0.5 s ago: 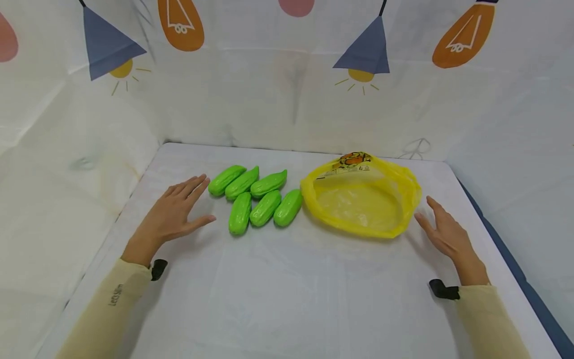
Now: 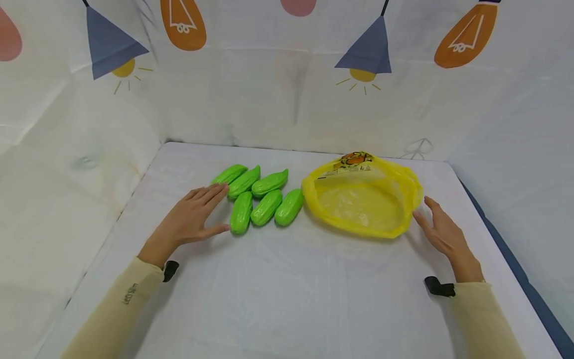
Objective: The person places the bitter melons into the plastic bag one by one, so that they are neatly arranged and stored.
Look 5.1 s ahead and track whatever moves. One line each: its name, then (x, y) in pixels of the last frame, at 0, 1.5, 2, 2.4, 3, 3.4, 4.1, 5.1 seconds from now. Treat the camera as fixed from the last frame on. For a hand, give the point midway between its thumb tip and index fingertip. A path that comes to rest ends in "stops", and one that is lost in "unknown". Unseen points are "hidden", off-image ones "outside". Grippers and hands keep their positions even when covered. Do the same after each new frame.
green bitter melon: (241, 213) (241, 213) (242, 213) (241, 214) (239, 207) (257, 203) (286, 199) (343, 182)
left hand: (227, 209) (241, 222) (244, 219) (242, 219) (240, 211) (259, 206) (290, 199) (350, 185)

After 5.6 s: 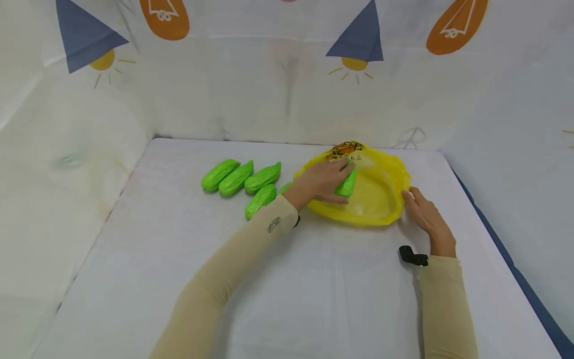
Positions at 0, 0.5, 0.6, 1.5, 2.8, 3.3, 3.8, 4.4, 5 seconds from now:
left hand: (354, 183) (356, 186) (355, 186) (349, 191) (344, 189) (349, 183) (346, 190) (332, 197) (305, 190)

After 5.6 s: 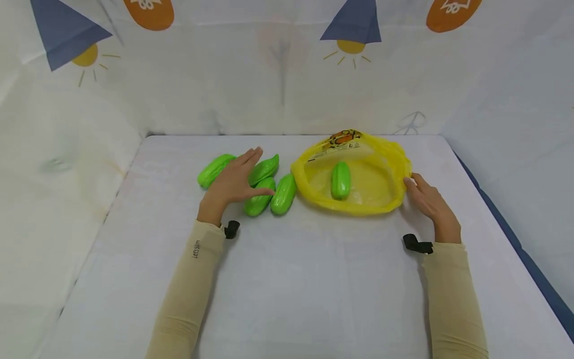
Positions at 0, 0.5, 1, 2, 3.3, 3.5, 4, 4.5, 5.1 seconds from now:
green bitter melon: (214, 170) (214, 170) (214, 170) (214, 173) (237, 161) (254, 161) (285, 164) (305, 166) (326, 167)
left hand: (267, 171) (239, 166) (228, 165) (212, 174) (237, 161) (254, 163) (284, 168) unknown

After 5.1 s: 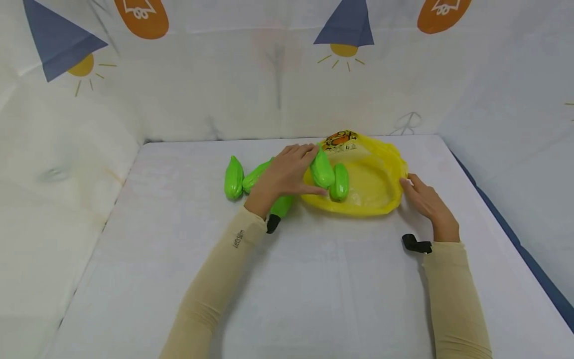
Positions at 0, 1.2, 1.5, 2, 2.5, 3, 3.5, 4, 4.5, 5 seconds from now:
green bitter melon: (322, 169) (371, 181) (370, 184) (363, 189) stops
left hand: (324, 170) (375, 181) (376, 186) (368, 191) (365, 188) (372, 186) unknown

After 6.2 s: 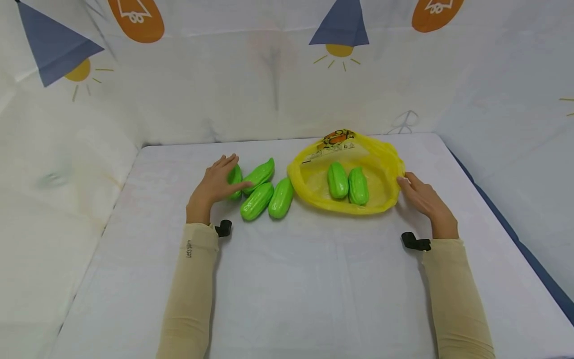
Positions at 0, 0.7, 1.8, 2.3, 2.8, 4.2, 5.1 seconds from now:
green bitter melon: (235, 181) (234, 180) (242, 163) (266, 160) (293, 165) (330, 175) (324, 179)
left hand: (243, 170) (235, 170) (245, 158) (270, 155) (300, 159) (338, 170) (330, 178)

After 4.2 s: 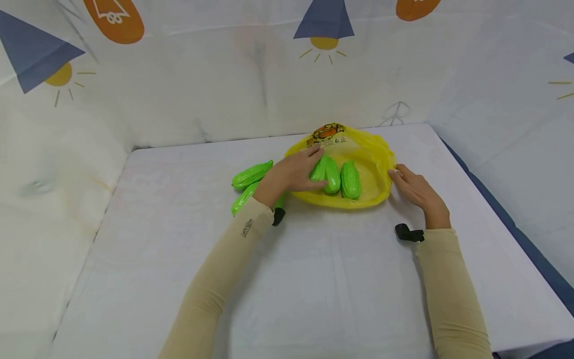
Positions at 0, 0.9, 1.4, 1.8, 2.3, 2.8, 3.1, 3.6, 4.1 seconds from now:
left hand: (328, 165) (321, 173) (319, 174) (318, 174) (322, 172) (318, 167) (313, 170) (309, 167) (293, 173)

